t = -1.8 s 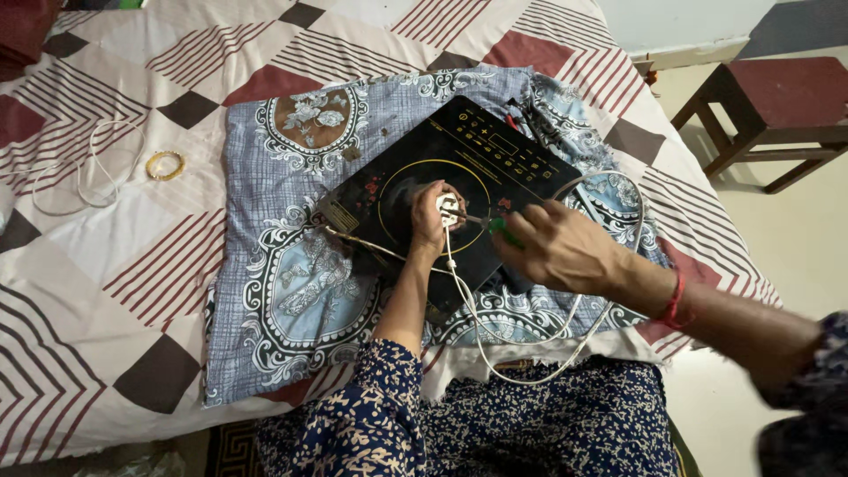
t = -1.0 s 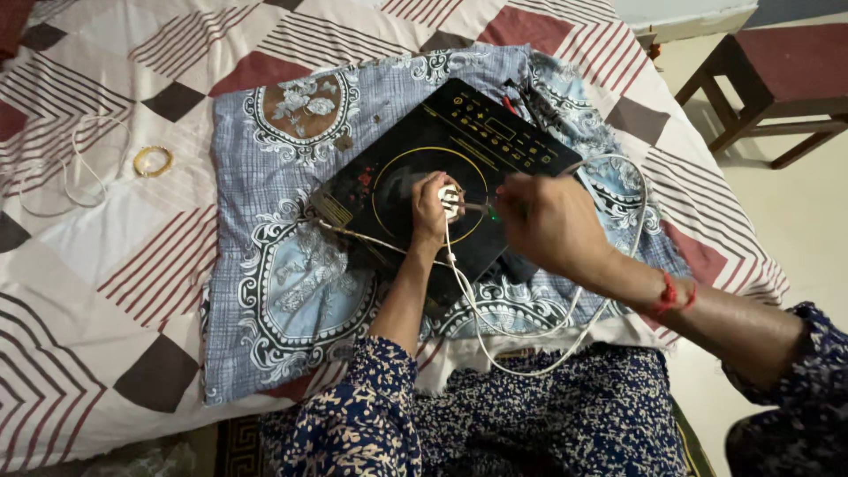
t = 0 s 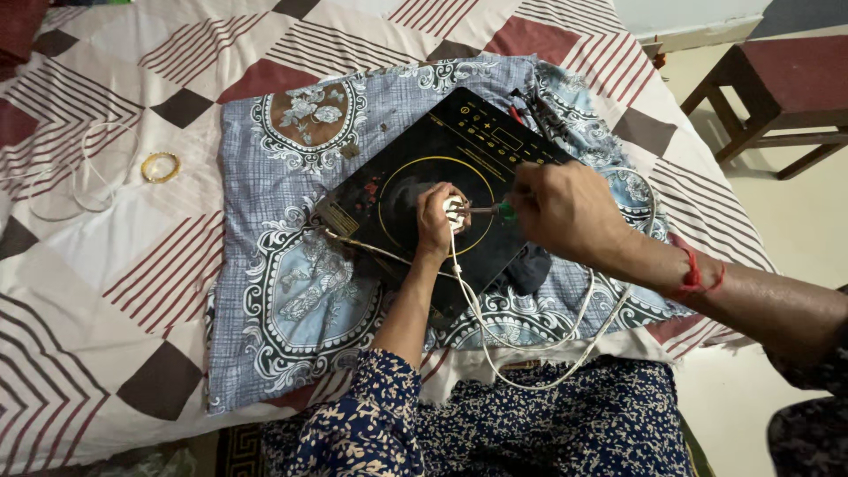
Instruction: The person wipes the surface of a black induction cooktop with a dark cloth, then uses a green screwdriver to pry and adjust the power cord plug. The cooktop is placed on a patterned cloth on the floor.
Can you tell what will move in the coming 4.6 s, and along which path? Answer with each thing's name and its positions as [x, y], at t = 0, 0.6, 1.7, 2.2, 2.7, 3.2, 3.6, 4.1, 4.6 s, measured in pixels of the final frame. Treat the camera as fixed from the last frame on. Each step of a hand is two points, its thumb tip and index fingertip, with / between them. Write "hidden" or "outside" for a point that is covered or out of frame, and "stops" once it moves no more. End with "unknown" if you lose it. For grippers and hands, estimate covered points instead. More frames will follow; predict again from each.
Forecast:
green-handled screwdriver: [505, 208] [502, 217] [501, 212] [506, 210] [503, 214] [506, 214] [504, 225] [509, 221] [511, 210]
right hand: [519, 201]/[522, 202] [524, 236]/[520, 219] [522, 233]/[524, 216] [521, 210]/[523, 205] [526, 235]/[527, 220] [512, 212]/[528, 211] [527, 239]/[514, 223] [528, 240]/[538, 229] [513, 212]/[525, 210]

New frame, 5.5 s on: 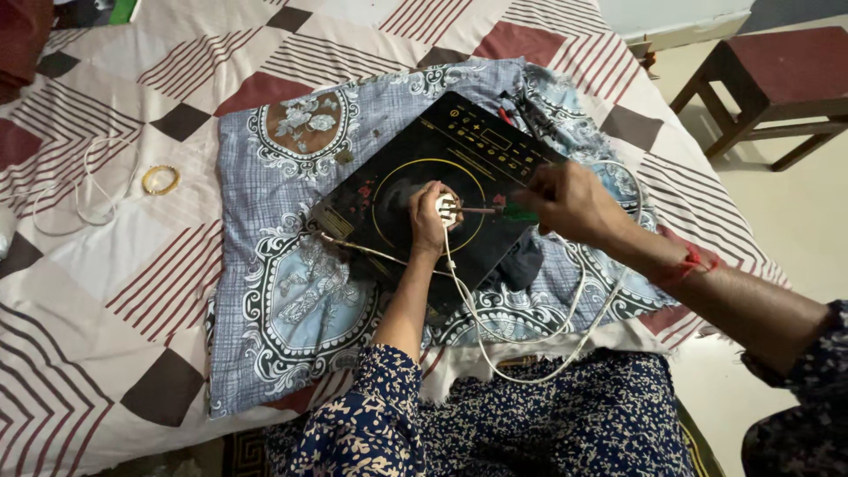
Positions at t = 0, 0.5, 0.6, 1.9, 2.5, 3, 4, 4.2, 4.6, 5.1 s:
green-handled screwdriver: [509, 211] [518, 214] [537, 217] [503, 213] [482, 207] stops
white power plug with cord: [447, 208] [447, 213] [446, 213] [430, 200] [434, 199] [435, 202] stops
left hand: [433, 183]/[450, 197] [434, 182]/[454, 199] [433, 185]/[453, 201] [408, 176]/[434, 175] [408, 177]/[434, 180] [422, 183]/[439, 182] [420, 180]/[441, 186] [420, 182]/[440, 186] [401, 176]/[435, 187] [412, 172]/[438, 189]
right hand: [521, 200]/[527, 208] [532, 216]/[534, 215] [555, 221]/[555, 213] [505, 235]/[508, 226] [444, 244]/[455, 241] [435, 227]/[447, 223] [440, 221]/[445, 217] [444, 220]/[450, 216] [434, 231]/[443, 225] [494, 237]/[507, 224]

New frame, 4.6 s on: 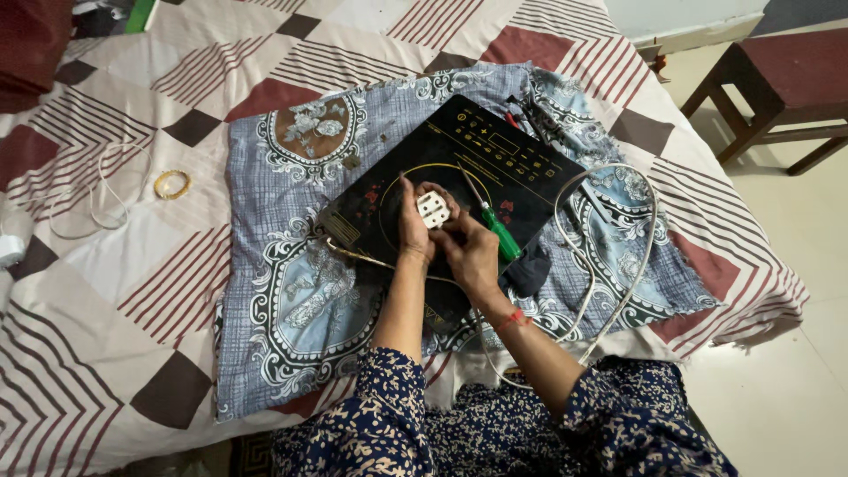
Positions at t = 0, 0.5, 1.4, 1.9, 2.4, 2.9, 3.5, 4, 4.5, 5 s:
left hand: [404, 180]/[438, 191] [415, 176]/[441, 192] [427, 176]/[445, 196] [427, 178]/[444, 196] stops
right hand: [437, 235]/[446, 229] [498, 239]/[511, 226] [511, 199]/[519, 190] [504, 206]/[533, 183] [502, 215]/[529, 210] [493, 212]/[513, 206] [474, 217]/[511, 184] [494, 220]/[477, 205] [479, 207]/[504, 200] [488, 216]/[477, 196]

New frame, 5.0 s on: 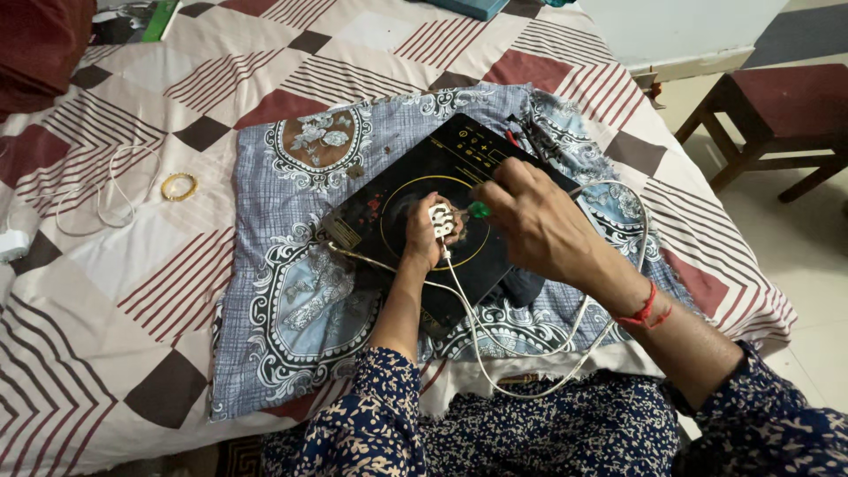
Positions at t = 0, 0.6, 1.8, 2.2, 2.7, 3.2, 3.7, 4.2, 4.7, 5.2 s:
green-handled screwdriver: [478, 209] [500, 209] [493, 217] [492, 219] [501, 215] [491, 216] [502, 204] [498, 214] [491, 214] [494, 205]
right hand: [493, 221]/[483, 201] [519, 218]/[517, 210] [502, 224]/[513, 218] [502, 229]/[505, 218] [507, 210]/[515, 205] [503, 226]/[505, 219] [515, 207]/[518, 203] [506, 217]/[533, 218] [499, 226]/[523, 220] [525, 167]/[543, 158]

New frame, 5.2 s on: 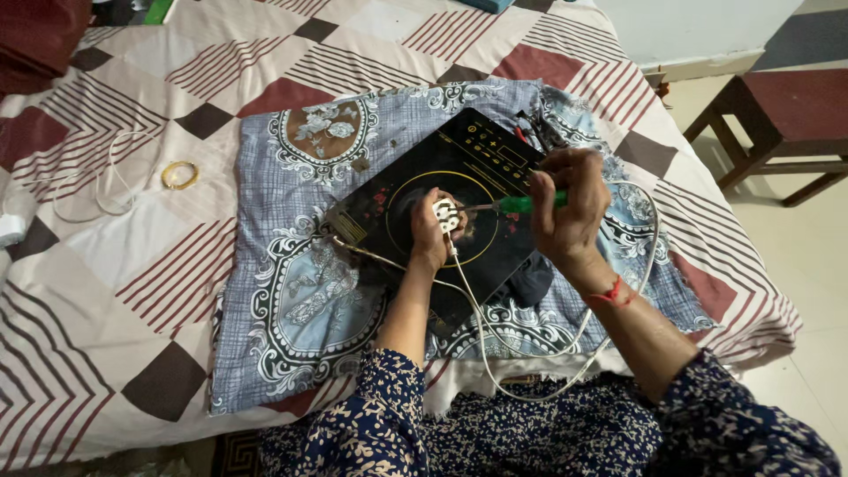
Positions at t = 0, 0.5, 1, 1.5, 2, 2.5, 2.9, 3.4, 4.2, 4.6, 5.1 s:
green-handled screwdriver: [505, 204] [494, 186] [494, 201] [487, 207] stops
right hand: [538, 166]/[555, 157] [512, 153]/[544, 160] [517, 201]/[520, 193] [500, 215]/[518, 201] [501, 212]/[532, 203] [502, 218]/[524, 209] [502, 216]/[526, 196] [494, 212]/[502, 192] [498, 206]/[519, 191] [497, 214]/[523, 187] [495, 206]/[507, 189]

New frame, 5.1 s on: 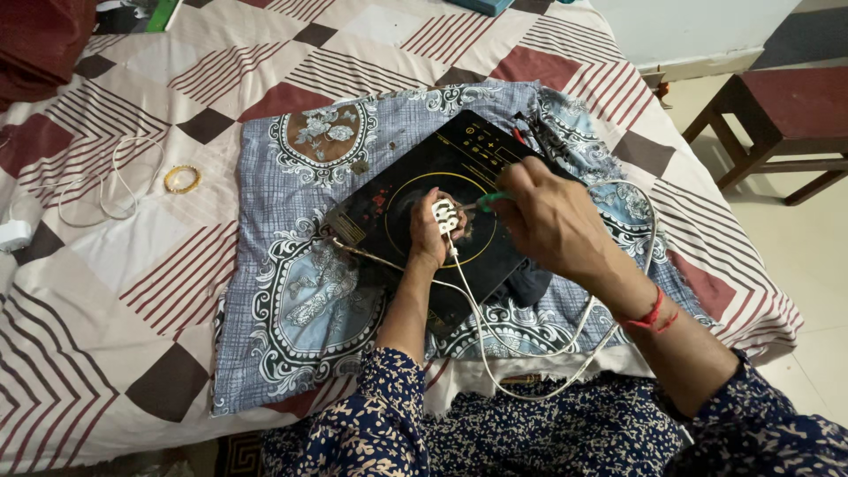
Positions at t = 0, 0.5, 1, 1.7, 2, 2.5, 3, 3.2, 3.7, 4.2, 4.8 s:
right hand: [492, 205]/[505, 188] [493, 211]/[486, 197] [505, 212]/[502, 206] [508, 216]/[500, 200] [502, 212]/[503, 198] [487, 217]/[511, 209] [485, 223]/[509, 186] [489, 208]/[484, 200] [487, 226]/[477, 201] [482, 225]/[474, 178] [483, 206]/[504, 188]

